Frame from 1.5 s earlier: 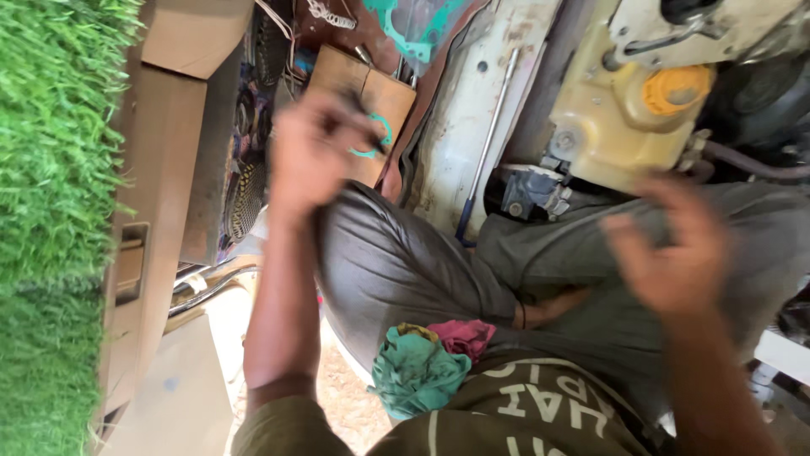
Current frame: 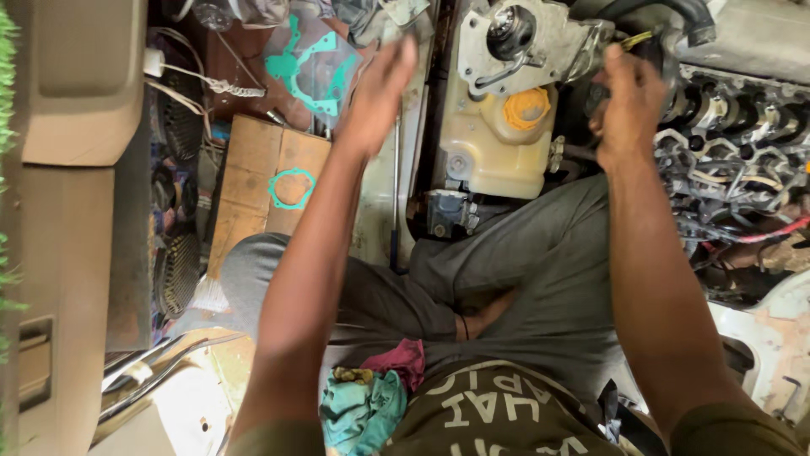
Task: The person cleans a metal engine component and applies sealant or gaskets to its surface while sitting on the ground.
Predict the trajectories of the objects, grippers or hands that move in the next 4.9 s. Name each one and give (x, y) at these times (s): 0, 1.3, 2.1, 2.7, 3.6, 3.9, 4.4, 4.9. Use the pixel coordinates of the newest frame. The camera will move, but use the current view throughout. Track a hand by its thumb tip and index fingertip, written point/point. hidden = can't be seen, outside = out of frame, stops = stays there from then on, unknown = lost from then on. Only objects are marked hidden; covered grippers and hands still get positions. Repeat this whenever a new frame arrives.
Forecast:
grey cast metal pump housing: (529, 48) (413, 189) (404, 176) (409, 175) (411, 171) (418, 170) stops
hacksaw blade scraper: hidden (467, 128) (387, 267) (383, 258) (386, 252) stops
left hand: (408, 58)/(410, 47) (337, 191)/(379, 165) (339, 194)/(366, 162) (347, 199)/(369, 167) (351, 198)/(372, 171) (358, 196)/(377, 171) stops
right hand: (615, 52)/(611, 60) (441, 138)/(451, 151) (398, 279)/(387, 253) (397, 274)/(385, 245) (398, 269)/(387, 241) (395, 264)/(386, 235) stops

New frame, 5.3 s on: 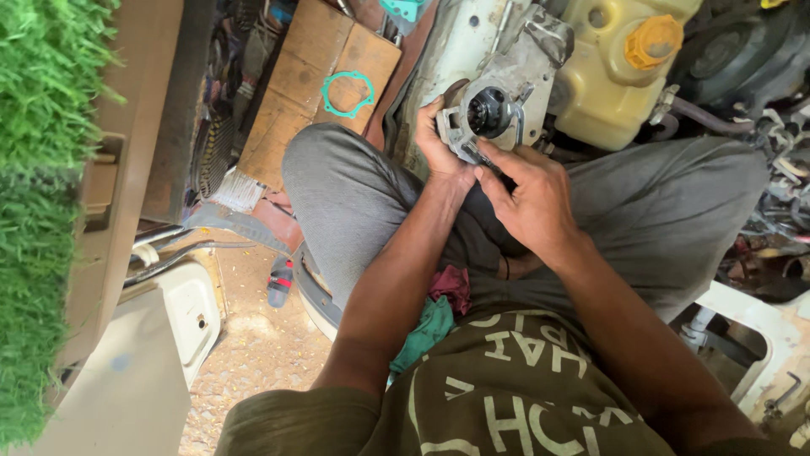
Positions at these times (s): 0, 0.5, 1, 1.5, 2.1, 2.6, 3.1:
hacksaw blade scraper: (477, 155) (459, 152) (447, 148) (454, 157) (447, 152) (446, 153) (458, 149)
left hand: (434, 100)/(466, 81) (437, 102)/(453, 103) (424, 105)/(436, 107) (430, 104)/(441, 106) (428, 100)/(440, 104) (431, 105)/(447, 109) (436, 101)/(466, 97)
right hand: (479, 172)/(480, 141) (469, 164)/(463, 138) (460, 164)/(454, 136) (465, 169)/(458, 140) (462, 167)/(454, 138) (461, 168)/(451, 139) (473, 162)/(461, 137)

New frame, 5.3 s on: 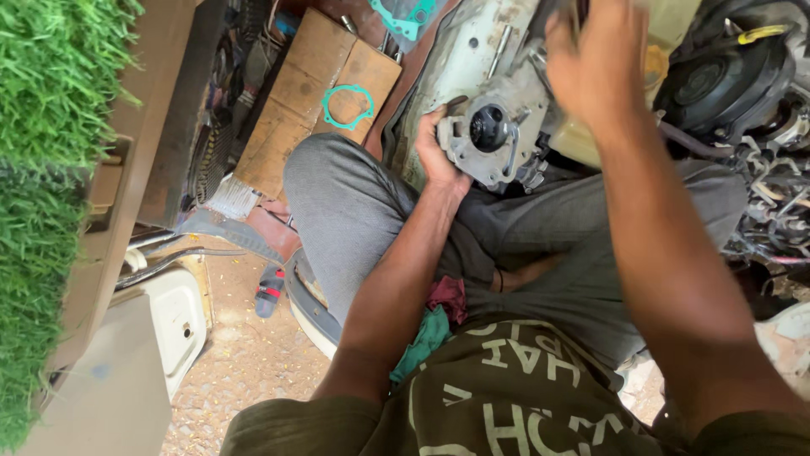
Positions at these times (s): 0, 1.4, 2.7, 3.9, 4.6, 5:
grey cast metal pump housing: (499, 124) (487, 102) (491, 109) stops
hacksaw blade scraper: (576, 18) (546, 146) (579, 122) (524, 165) (523, 170) (522, 173)
left hand: (436, 107)/(462, 98) (421, 107)/(451, 78) (427, 102)/(461, 83) (434, 104)/(466, 86) (425, 103)/(460, 82) (429, 104)/(461, 81)
right hand: (554, 14)/outside (536, 148)/(540, 126) (564, 133)/(560, 118) (514, 171)/(537, 146) (522, 211)/(529, 176) (511, 181)/(520, 157)

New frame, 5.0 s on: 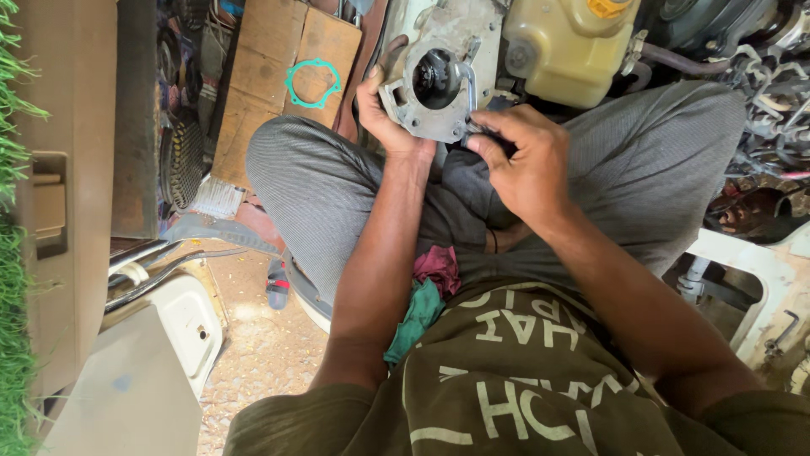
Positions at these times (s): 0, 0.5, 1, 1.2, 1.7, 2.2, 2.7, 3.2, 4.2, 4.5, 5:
hacksaw blade scraper: (482, 132) (489, 191) (469, 132) (461, 138) (472, 137) (483, 135) (468, 145) (470, 142) (478, 146) (461, 143) (477, 162)
right hand: (473, 142)/(477, 114) (472, 137)/(477, 130) (470, 139)/(471, 125) (468, 142)/(463, 132) (482, 139)/(463, 137) (459, 140)/(463, 124) (454, 142)/(463, 132) (461, 140)/(475, 123) (459, 138)/(468, 131) (454, 142)/(471, 129) (466, 168)/(481, 153)

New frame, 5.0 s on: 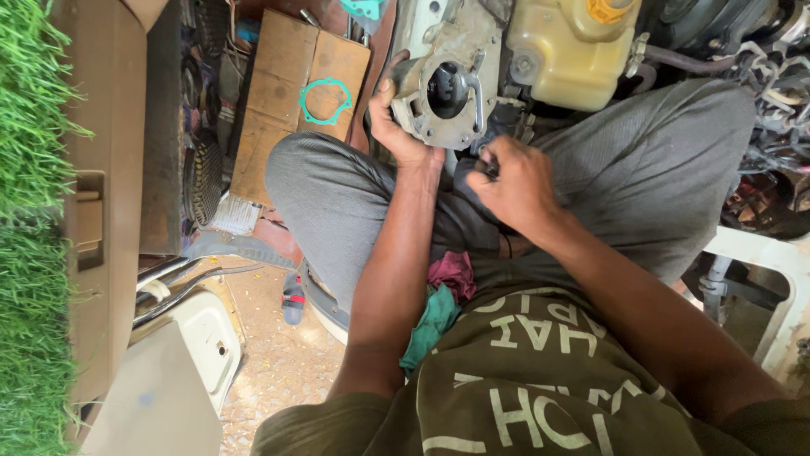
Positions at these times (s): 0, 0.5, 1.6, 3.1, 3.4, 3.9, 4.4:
grey cast metal pump housing: (452, 79) (455, 81) (466, 85) (476, 125) (487, 152) stops
hacksaw blade scraper: (486, 166) (541, 223) (536, 76) (523, 122) (535, 161) (530, 170) (537, 165)
left hand: (384, 85)/(406, 51) (383, 85)/(415, 54) (389, 92)/(418, 53) (423, 74)/(450, 88) (449, 93)/(466, 107) (449, 99)/(464, 112) (448, 94)/(468, 105)
right hand: (476, 173)/(490, 157) (513, 176)/(506, 162) (527, 79)/(535, 55) (529, 136)/(524, 106) (540, 180)/(539, 149) (535, 198)/(532, 170) (543, 191)/(539, 165)

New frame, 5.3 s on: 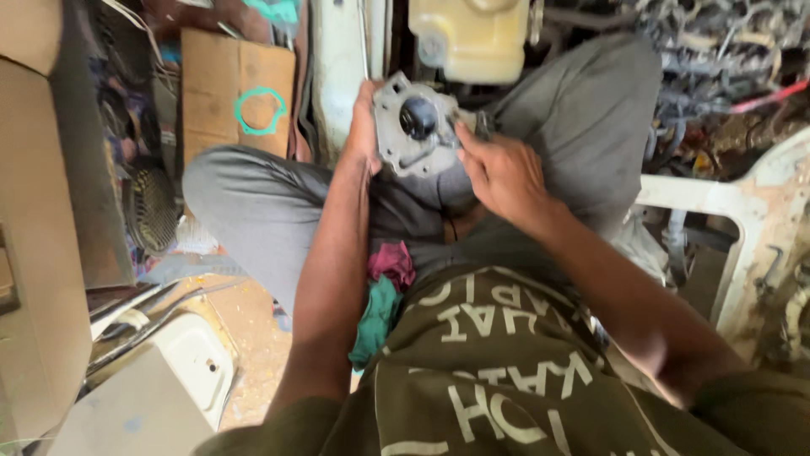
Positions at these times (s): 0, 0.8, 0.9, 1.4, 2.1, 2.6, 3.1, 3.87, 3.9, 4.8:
hacksaw blade scraper: (453, 128) (454, 136) (456, 130) (451, 121) (458, 137) (466, 144) (459, 118) (452, 121) (448, 121) (434, 101)
right hand: (462, 158)/(457, 131) (462, 160)/(458, 134) (465, 156)/(460, 132) (463, 152)/(458, 125) (463, 160)/(459, 133) (474, 178)/(472, 153) (464, 155)/(463, 130) (462, 142)/(453, 114) (459, 140)/(450, 112) (462, 130)/(445, 101)

